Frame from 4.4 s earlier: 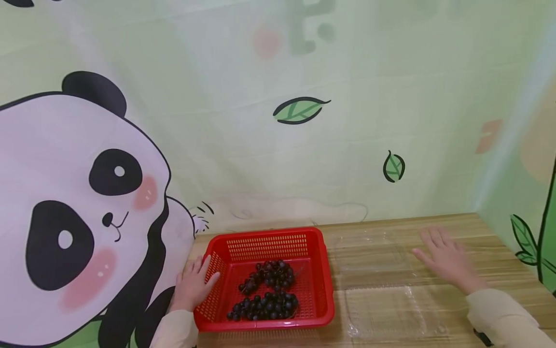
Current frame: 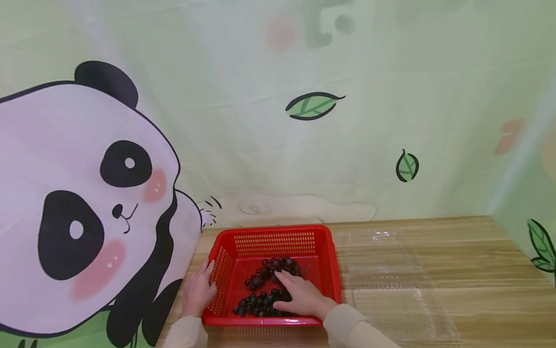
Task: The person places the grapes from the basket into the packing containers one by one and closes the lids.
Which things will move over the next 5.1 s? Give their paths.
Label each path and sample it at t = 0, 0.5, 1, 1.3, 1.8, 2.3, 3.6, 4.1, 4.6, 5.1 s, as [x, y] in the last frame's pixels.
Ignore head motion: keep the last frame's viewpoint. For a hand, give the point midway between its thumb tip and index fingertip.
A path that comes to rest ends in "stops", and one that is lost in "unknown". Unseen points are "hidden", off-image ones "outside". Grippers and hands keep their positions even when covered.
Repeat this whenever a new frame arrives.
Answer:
right hand: [272, 278] [273, 283] [275, 289] [274, 291] [277, 293] [277, 294] stops

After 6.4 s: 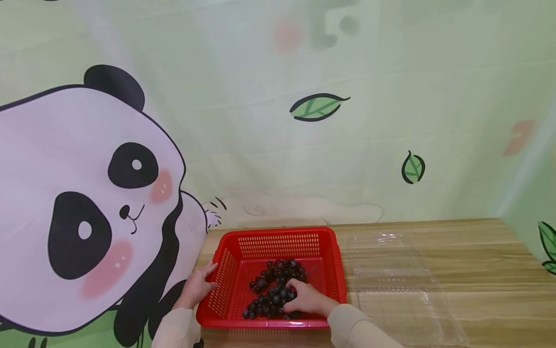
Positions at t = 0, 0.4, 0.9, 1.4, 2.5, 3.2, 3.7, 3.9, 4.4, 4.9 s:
large bunch of dark grapes: [275, 301] [279, 294] [283, 286] [291, 275] [313, 250] [346, 238] [367, 239] [375, 241] [392, 252] [397, 262]
right hand: [280, 289] [282, 283] [284, 274] [290, 265] [316, 242] [347, 231] [367, 230] [375, 233] [391, 242] [395, 251]

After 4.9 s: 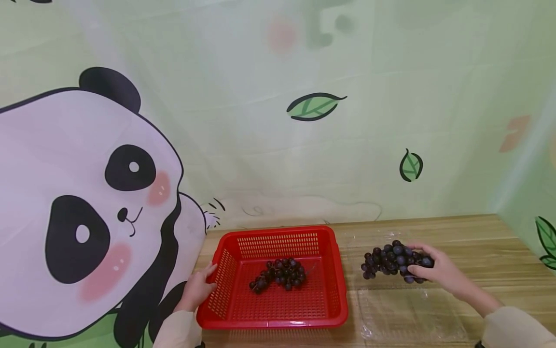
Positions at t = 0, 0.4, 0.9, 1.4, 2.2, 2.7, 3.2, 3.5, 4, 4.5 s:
large bunch of dark grapes: [396, 261] [394, 267] [390, 273] [389, 278] [389, 282] [392, 283] [393, 285] [394, 286] stops
right hand: [394, 250] [392, 255] [388, 260] [385, 264] [384, 266] [387, 269] [390, 270] stops

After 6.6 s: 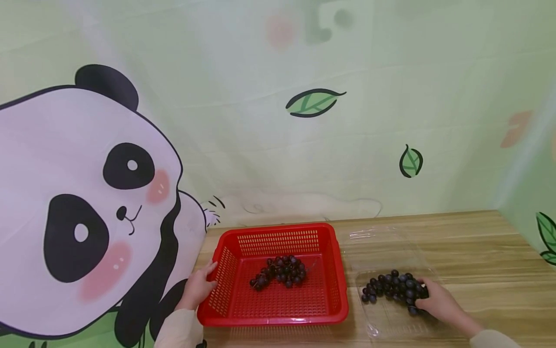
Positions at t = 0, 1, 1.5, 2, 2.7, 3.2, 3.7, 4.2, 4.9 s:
right hand: [401, 282] [405, 276] [404, 265] [393, 255] [373, 244] [353, 240] [335, 236] [321, 235] [303, 237]

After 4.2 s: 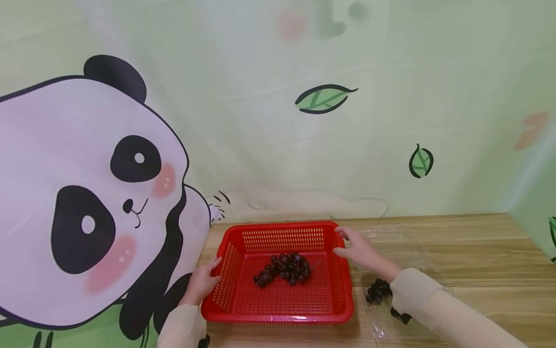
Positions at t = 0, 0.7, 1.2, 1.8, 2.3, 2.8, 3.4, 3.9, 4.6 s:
right hand: [327, 234] [308, 235] [298, 238] [293, 245] [292, 255] [292, 258] [283, 253] [286, 251] [299, 242]

